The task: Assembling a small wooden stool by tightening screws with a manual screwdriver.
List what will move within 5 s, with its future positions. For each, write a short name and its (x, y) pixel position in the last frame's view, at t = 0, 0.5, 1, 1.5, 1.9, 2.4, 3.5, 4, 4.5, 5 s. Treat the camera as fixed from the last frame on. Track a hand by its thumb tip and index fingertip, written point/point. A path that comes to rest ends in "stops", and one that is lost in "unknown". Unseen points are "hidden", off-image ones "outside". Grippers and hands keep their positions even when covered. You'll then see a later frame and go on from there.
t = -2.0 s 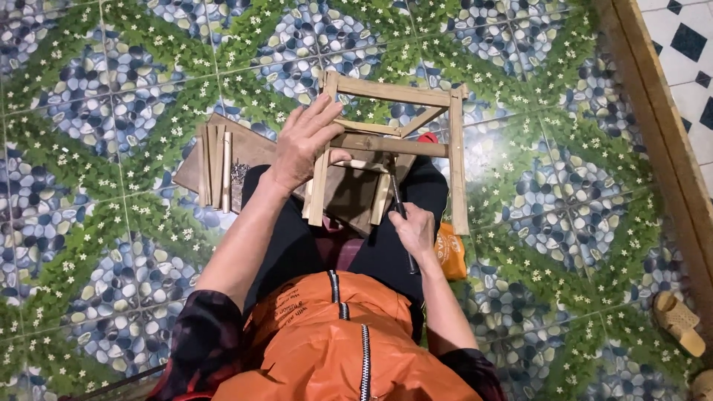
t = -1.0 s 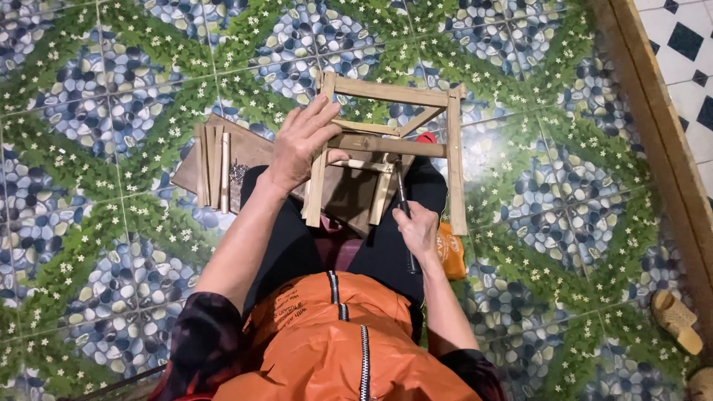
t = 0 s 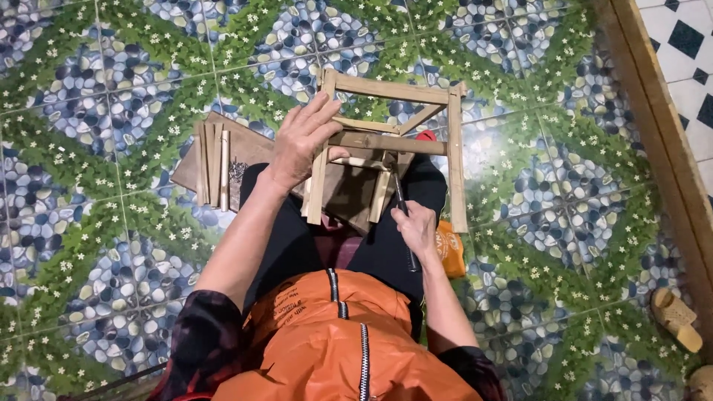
right hand: (395, 211)/(396, 214) (395, 210)/(398, 213) (395, 211)/(397, 214) (396, 207)/(399, 207) (395, 210)/(398, 213) (394, 211)/(396, 214) (393, 211)/(395, 213) (395, 211)/(394, 206) (399, 211)/(403, 198) (408, 216)/(409, 212)

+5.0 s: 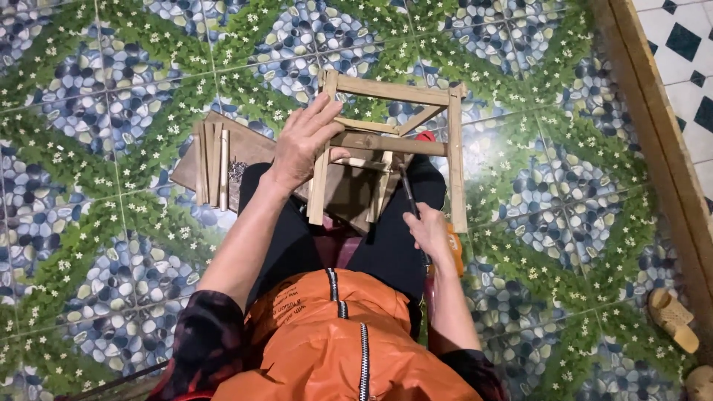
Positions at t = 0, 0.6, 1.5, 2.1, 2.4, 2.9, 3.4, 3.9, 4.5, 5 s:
left hand: (351, 155)/(341, 131) (350, 155)/(340, 130) (354, 154)/(343, 124) (351, 179)/(339, 154) (350, 177)/(340, 160) (348, 174)/(339, 160) stops

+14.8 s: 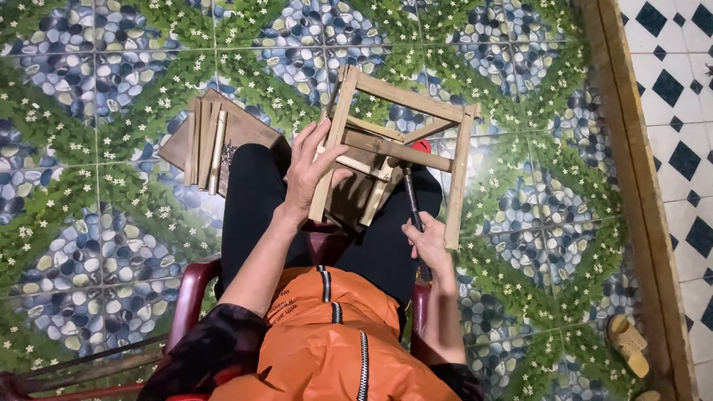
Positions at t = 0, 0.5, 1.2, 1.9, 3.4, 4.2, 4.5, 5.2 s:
left hand: (353, 169)/(345, 146) (351, 169)/(344, 146) (351, 170)/(344, 147) (352, 168)/(341, 134) (351, 166)/(315, 120) stops

